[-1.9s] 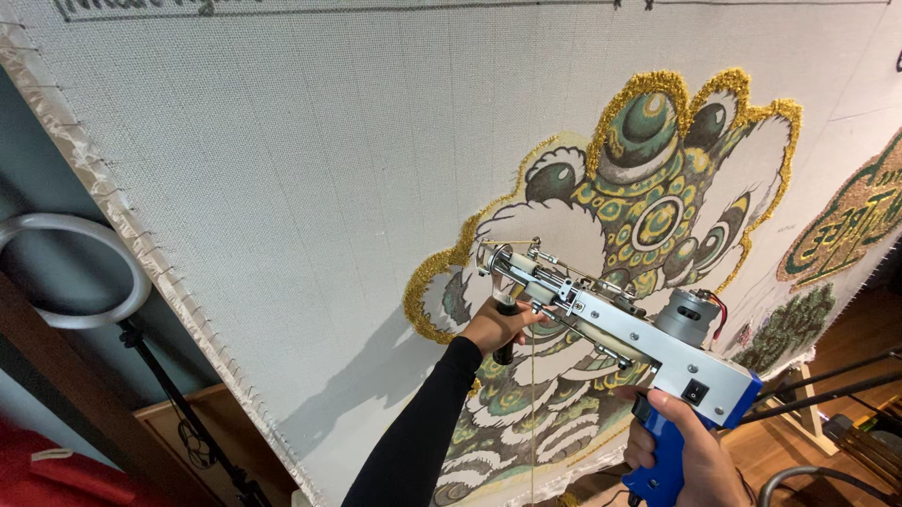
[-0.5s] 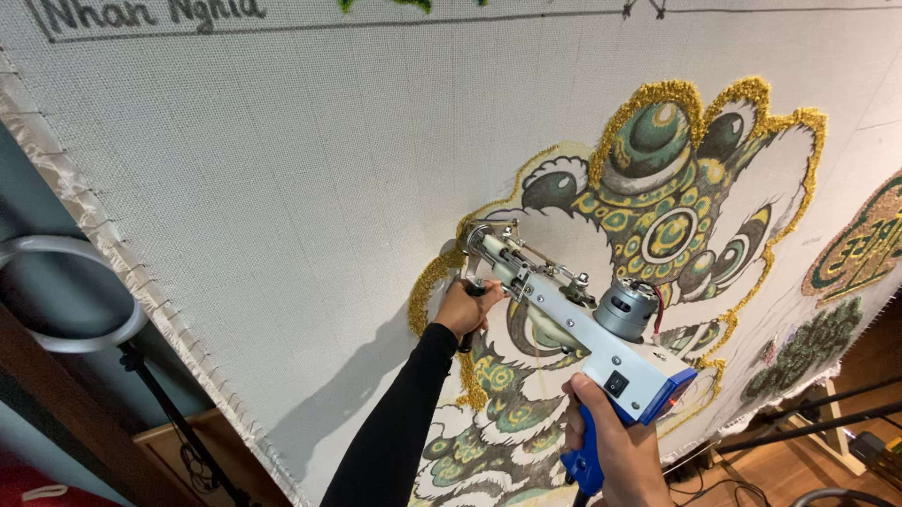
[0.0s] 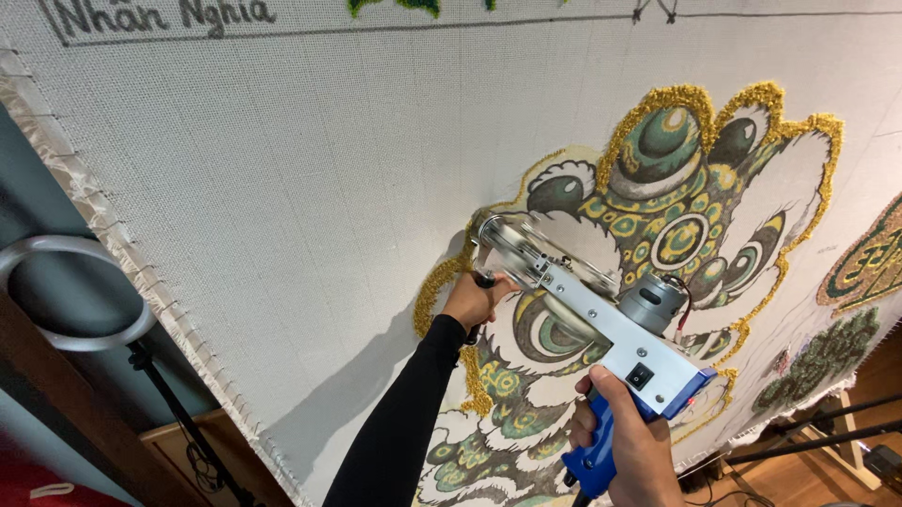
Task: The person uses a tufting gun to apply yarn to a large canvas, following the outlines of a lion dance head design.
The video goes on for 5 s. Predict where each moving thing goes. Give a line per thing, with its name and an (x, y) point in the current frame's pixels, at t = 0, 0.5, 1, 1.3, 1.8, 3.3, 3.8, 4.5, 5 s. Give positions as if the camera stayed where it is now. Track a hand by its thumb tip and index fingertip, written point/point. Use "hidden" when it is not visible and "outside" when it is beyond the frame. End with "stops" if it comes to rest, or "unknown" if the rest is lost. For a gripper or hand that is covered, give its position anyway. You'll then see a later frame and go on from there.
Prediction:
blue and silver tufting gun: (609, 323) (652, 339) (704, 372) (683, 377) (665, 362) (597, 339) (617, 328) (625, 317) (665, 331)
yellow yarn strand: hidden (555, 400) (558, 437) (564, 445) (543, 435) hidden hidden hidden (579, 404)
left hand: (512, 281)/(512, 293) (547, 304)/(542, 300) (577, 335)/(578, 340) (555, 341)/(557, 344) (544, 329)/(547, 339) (513, 294)/(514, 293) (511, 290)/(507, 304) (516, 278)/(516, 285) (552, 300)/(545, 284)
right hand: (596, 372)/(585, 393) (654, 395)/(625, 387) (722, 442)/(673, 432) (694, 442)/(653, 438) (672, 422)/(641, 422) (596, 393)/(589, 398) (608, 376)/(590, 399) (615, 366)/(601, 387) (670, 389)/(628, 389)

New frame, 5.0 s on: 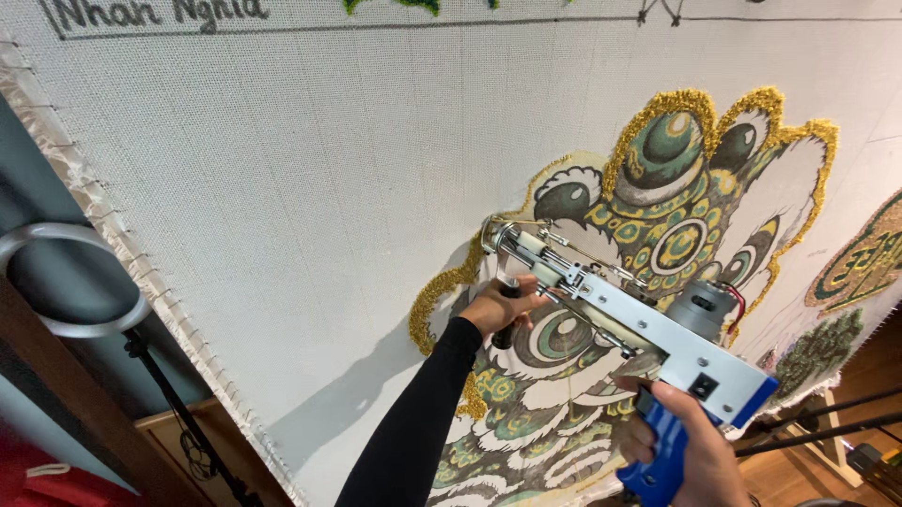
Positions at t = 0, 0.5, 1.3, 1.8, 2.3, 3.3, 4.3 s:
blue and silver tufting gun: (655, 330) (698, 357) (681, 357) (658, 348) (610, 327) (700, 358) (679, 358)
yellow yarn strand: (569, 401) (555, 425) (550, 435) (545, 431) (555, 430) (576, 427) (565, 429)
left hand: (544, 299)/(539, 283) (567, 312)/(569, 306) (560, 326)/(564, 331) (545, 311)/(543, 327) (516, 290)/(508, 290) (573, 313)/(571, 326) (559, 318)/(546, 339)
right hand: (658, 388)/(618, 387) (715, 425)/(664, 417) (695, 421)/(649, 421) (660, 407)/(624, 409) (599, 380)/(592, 395) (709, 427)/(663, 422) (683, 419)/(653, 419)

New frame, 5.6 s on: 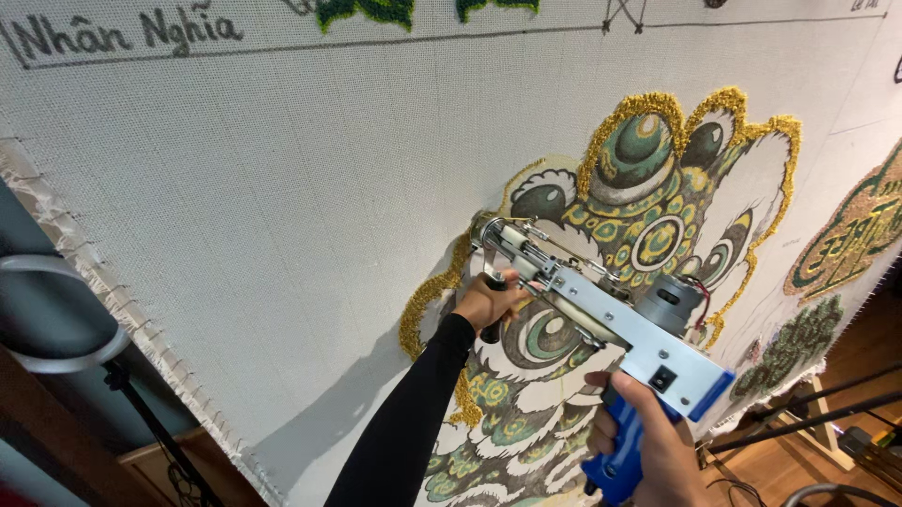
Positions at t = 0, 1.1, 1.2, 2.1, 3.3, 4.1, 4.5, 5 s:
blue and silver tufting gun: (627, 325) (674, 359) (667, 356) (615, 330) (650, 331) (672, 363) (662, 356) (616, 330)
yellow yarn strand: (561, 401) (557, 432) (557, 432) (539, 418) (555, 407) (544, 431) (543, 425) (531, 412)
left hand: (526, 293)/(522, 292) (547, 322)/(550, 329) (549, 327)/(552, 331) (514, 299)/(513, 296) (540, 298)/(528, 298) (553, 329)/(548, 338) (546, 327)/(544, 335) (522, 299)/(523, 302)
right hand: (616, 378)/(590, 385) (687, 425)/(643, 419) (681, 420)/(639, 418) (607, 388)/(580, 393) (651, 393)/(605, 394) (683, 428)/(638, 426) (673, 416)/(627, 419) (619, 386)/(607, 389)

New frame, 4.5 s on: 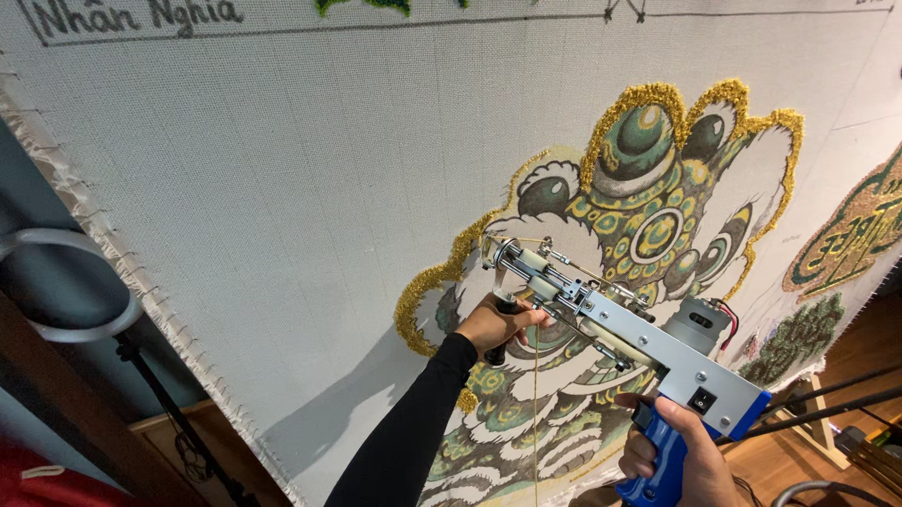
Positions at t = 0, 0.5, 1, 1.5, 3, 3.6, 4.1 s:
blue and silver tufting gun: (654, 344) (610, 317) (614, 308) (611, 303) (567, 343) (513, 383) (518, 389)
left hand: (542, 314)/(540, 322) (520, 287)/(521, 290) (505, 273)/(505, 281) (506, 267)/(504, 277) (466, 368)/(468, 369) (430, 422)/(425, 423) (434, 429)/(432, 429)
right hand: (662, 402)/(618, 404) (609, 371)/(599, 374) (604, 354)/(586, 372) (600, 347)/(587, 362) (645, 307)/(660, 274) (484, 241)/(489, 245) (498, 280)/(521, 288)

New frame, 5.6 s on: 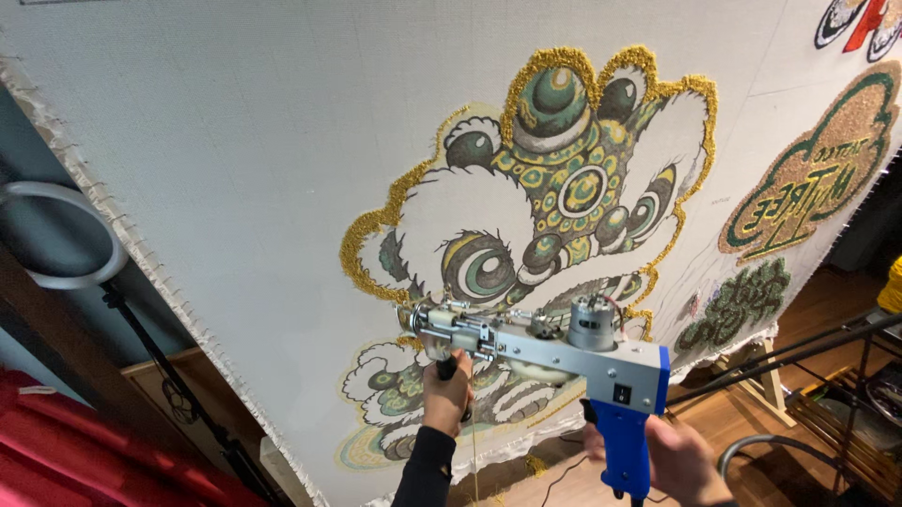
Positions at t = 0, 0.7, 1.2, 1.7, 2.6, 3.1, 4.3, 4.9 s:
blue and silver tufting gun: (567, 359) (449, 306) (417, 370) (437, 398) (554, 321) (585, 328) (571, 249) (563, 238)
yellow yarn strand: (474, 451) (665, 471) (737, 307) (650, 209) (461, 433) (461, 413) (454, 344) (455, 335)
left hand: (468, 355)/(470, 352) (363, 310)/(355, 311) (353, 365)/(353, 379) (368, 381)/(366, 393) (454, 323)/(459, 327) (479, 323)/(477, 326) (479, 238)/(477, 245) (467, 229)/(469, 239)
right hand: (655, 425)/(593, 406) (715, 493)/outside (809, 240)/(792, 243) (651, 57)/(632, 77) (567, 364)/(563, 368) (592, 372)/(584, 377) (564, 296)/(556, 297) (547, 282)/(539, 286)

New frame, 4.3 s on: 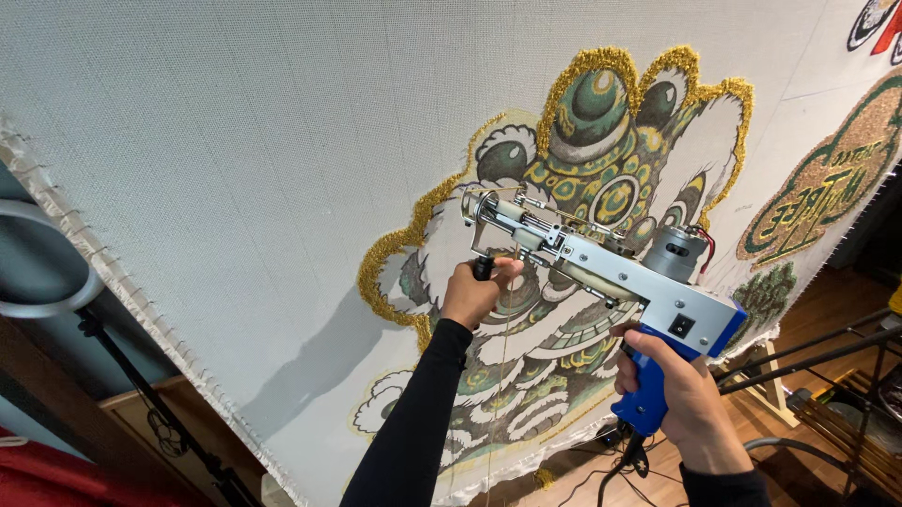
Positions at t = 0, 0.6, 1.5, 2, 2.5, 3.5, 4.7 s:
blue and silver tufting gun: (631, 279) (622, 266) (562, 252) (591, 257) (650, 273) (576, 252) (642, 265)
yellow yarn strand: (500, 387) (501, 378) (496, 360) (493, 350) (511, 370) hidden (527, 345)
left hand: (520, 265)/(513, 269) (505, 254)/(504, 262) (471, 229)/(466, 246) (496, 238)/(491, 227) (533, 256)/(533, 263) (492, 241)/(489, 243) (528, 249)/(528, 255)
right hand: (633, 336)/(617, 334) (615, 322)/(599, 322) (549, 310)/(540, 318) (579, 320)/(557, 318) (652, 346)/(618, 339) (569, 315)/(553, 312) (638, 333)/(623, 336)

